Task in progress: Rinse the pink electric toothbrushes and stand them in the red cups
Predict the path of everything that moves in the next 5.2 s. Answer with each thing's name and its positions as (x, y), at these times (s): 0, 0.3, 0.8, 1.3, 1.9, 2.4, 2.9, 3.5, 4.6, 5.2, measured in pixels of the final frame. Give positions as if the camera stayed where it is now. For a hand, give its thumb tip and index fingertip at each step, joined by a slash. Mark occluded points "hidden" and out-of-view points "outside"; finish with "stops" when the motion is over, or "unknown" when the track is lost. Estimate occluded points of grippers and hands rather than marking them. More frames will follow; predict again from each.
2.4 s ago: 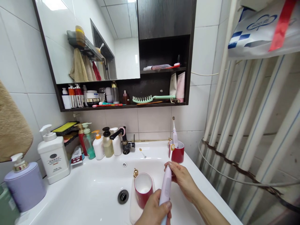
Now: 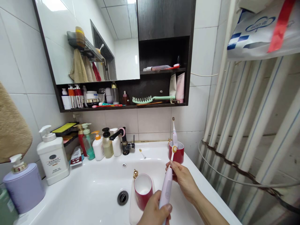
pink and blue electric toothbrush: (166, 191) (161, 187) (144, 178) (145, 178) (152, 146) (155, 142) (158, 138) stops
pink Hello Kitty electric toothbrush: (175, 138) (175, 138) (175, 138) (175, 138) (175, 138) (175, 138) (175, 138) (175, 138) (179, 160) (147, 171)
red cup with gold ornament: (143, 191) (143, 191) (143, 191) (145, 196) (158, 160) (162, 150) stops
red cup with gold ornament: (177, 153) (177, 153) (177, 153) (177, 153) (177, 153) (177, 153) (177, 153) (177, 153) (175, 177) (146, 197)
white toothbrush head: (173, 155) (166, 150) (144, 149) (143, 150) (148, 128) (152, 124) (156, 122) stops
white toothbrush head: (173, 122) (173, 122) (173, 122) (173, 122) (173, 122) (173, 122) (173, 122) (173, 122) (180, 134) (146, 150)
left hand: (172, 204)/(169, 203) (166, 197)/(166, 191) (140, 191)/(141, 178) (142, 200)/(147, 199) (158, 160)/(159, 161) unknown
right hand: (171, 162)/(167, 167) (164, 168)/(159, 168) (142, 165)/(140, 166) (144, 169)/(141, 167) (164, 161)/(164, 153) (166, 152)/(166, 145) (166, 152)/(167, 143) (172, 140)/(164, 137) (175, 179)/(177, 181) (147, 199)/(142, 190)

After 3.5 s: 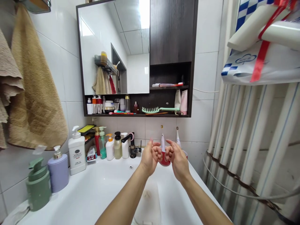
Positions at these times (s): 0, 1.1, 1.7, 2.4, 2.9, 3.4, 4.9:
pink Hello Kitty electric toothbrush: (178, 141) (181, 165) (152, 172) (165, 193) (165, 191) (165, 192) (157, 181)
red cup with gold ornament: (185, 155) (176, 180) (150, 195) (149, 189) stops
white toothbrush head: (148, 158) (148, 158) (148, 158) (148, 158) (148, 158) (148, 158) (155, 156)
white toothbrush head: (177, 131) (183, 143) (152, 154) (166, 158) (170, 159) (171, 159) (152, 158)
left hand: (154, 139)/(160, 143) (154, 171)/(155, 176) (152, 174)/(152, 170) (165, 184)/(168, 189) (160, 182)/(168, 195) (161, 184)/(167, 197) (151, 174)/(159, 185)
right hand: (173, 144)/(167, 142) (176, 181)/(178, 183) (151, 196)/(147, 188) (166, 164)/(162, 165) (168, 164)/(166, 166) (169, 164)/(166, 166) (153, 159)/(153, 161)

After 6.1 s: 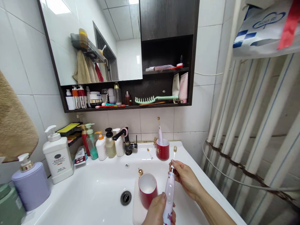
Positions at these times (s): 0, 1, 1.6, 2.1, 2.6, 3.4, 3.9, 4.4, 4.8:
pink Hello Kitty electric toothbrush: (169, 197) (168, 195) (168, 194) (168, 194) (168, 193) (169, 192) stops
left hand: (161, 189)/(172, 203) (174, 202)/(172, 203) (172, 200)/(172, 202) (171, 200)/(172, 201) (172, 200)/(172, 202) (177, 205)/(173, 206) (177, 204)/(173, 204) stops

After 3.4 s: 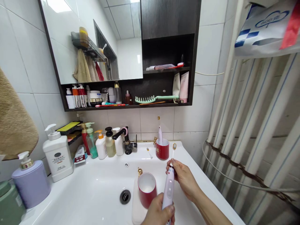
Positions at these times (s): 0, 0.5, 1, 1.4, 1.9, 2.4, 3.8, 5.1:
pink and blue electric toothbrush: (160, 137) (160, 137) (160, 137) (160, 137) (160, 137) (160, 137) (160, 137) (159, 171)
pink Hello Kitty electric toothbrush: (168, 192) (168, 191) (168, 191) (167, 190) (166, 190) (161, 188) (188, 143) (177, 138)
red cup with gold ornament: (162, 149) (162, 149) (162, 149) (162, 149) (162, 149) (162, 149) (162, 149) (150, 196)
red cup with gold ornament: (147, 189) (147, 189) (147, 189) (147, 189) (147, 189) (147, 189) (186, 162) (179, 153)
white toothbrush head: (159, 121) (159, 121) (159, 121) (159, 121) (159, 121) (159, 121) (159, 121) (171, 141)
white toothbrush head: (173, 154) (173, 153) (172, 153) (171, 153) (172, 153) (164, 150) (190, 125) (176, 122)
left hand: (176, 204)/(172, 206) (176, 203)/(172, 204) (175, 204)/(171, 204) (175, 202)/(171, 203) (172, 202)/(169, 200) (167, 194)/(167, 192) (185, 160)/(186, 161) (148, 197)/(153, 191)
right hand: (171, 162)/(168, 165) (170, 162)/(167, 166) (169, 162)/(166, 167) (169, 161)/(166, 167) (169, 162)/(166, 167) (163, 168)/(158, 171) (183, 146)/(181, 146) (162, 159)/(161, 152)

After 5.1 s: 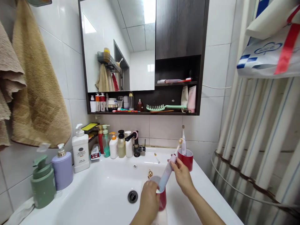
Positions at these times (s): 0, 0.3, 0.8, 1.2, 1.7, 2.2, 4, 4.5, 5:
pink and blue electric toothbrush: (167, 173) (169, 174) (170, 197) (171, 199) (173, 200) (173, 200) hidden (160, 182) (165, 188)
white toothbrush head: (179, 147) (188, 151) (173, 155) (178, 159) (179, 160) (178, 159) (160, 159) (149, 156) (150, 158)
left hand: (156, 194)/(161, 190) (165, 189)/(163, 178) (168, 185)/(175, 193) (171, 189)/(176, 198) stops
right hand: (170, 162)/(169, 156) (177, 164)/(176, 158) (174, 168)/(169, 164) (177, 167)/(173, 167) (178, 166)/(175, 167) (178, 167)/(174, 167) (164, 165)/(163, 167) (151, 156)/(152, 159) (162, 159)/(161, 162)

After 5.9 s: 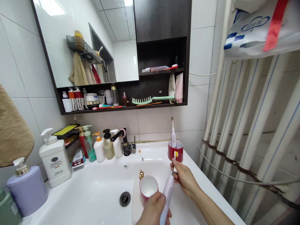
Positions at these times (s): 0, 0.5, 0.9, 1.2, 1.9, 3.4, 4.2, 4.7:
pink and blue electric toothbrush: (167, 198) (167, 199) (166, 199) (167, 198) (166, 199) (165, 194) (165, 193) (161, 192)
white toothbrush head: (175, 161) (178, 162) (176, 162) (174, 160) (174, 162) (168, 158) (166, 156) (162, 153)
left hand: (165, 194)/(166, 202) (166, 195)/(166, 204) (165, 195)/(165, 203) (165, 194)/(165, 203) (163, 193)/(167, 203) (173, 204)/(169, 201) (171, 204)/(170, 201) (166, 196)/(166, 193)
right hand: (172, 160)/(171, 166) (172, 161)/(174, 166) (174, 160)/(172, 165) (171, 161)/(172, 166) (172, 162)/(172, 165) (167, 165)/(164, 170) (165, 165)/(162, 171) (161, 169)/(157, 173)

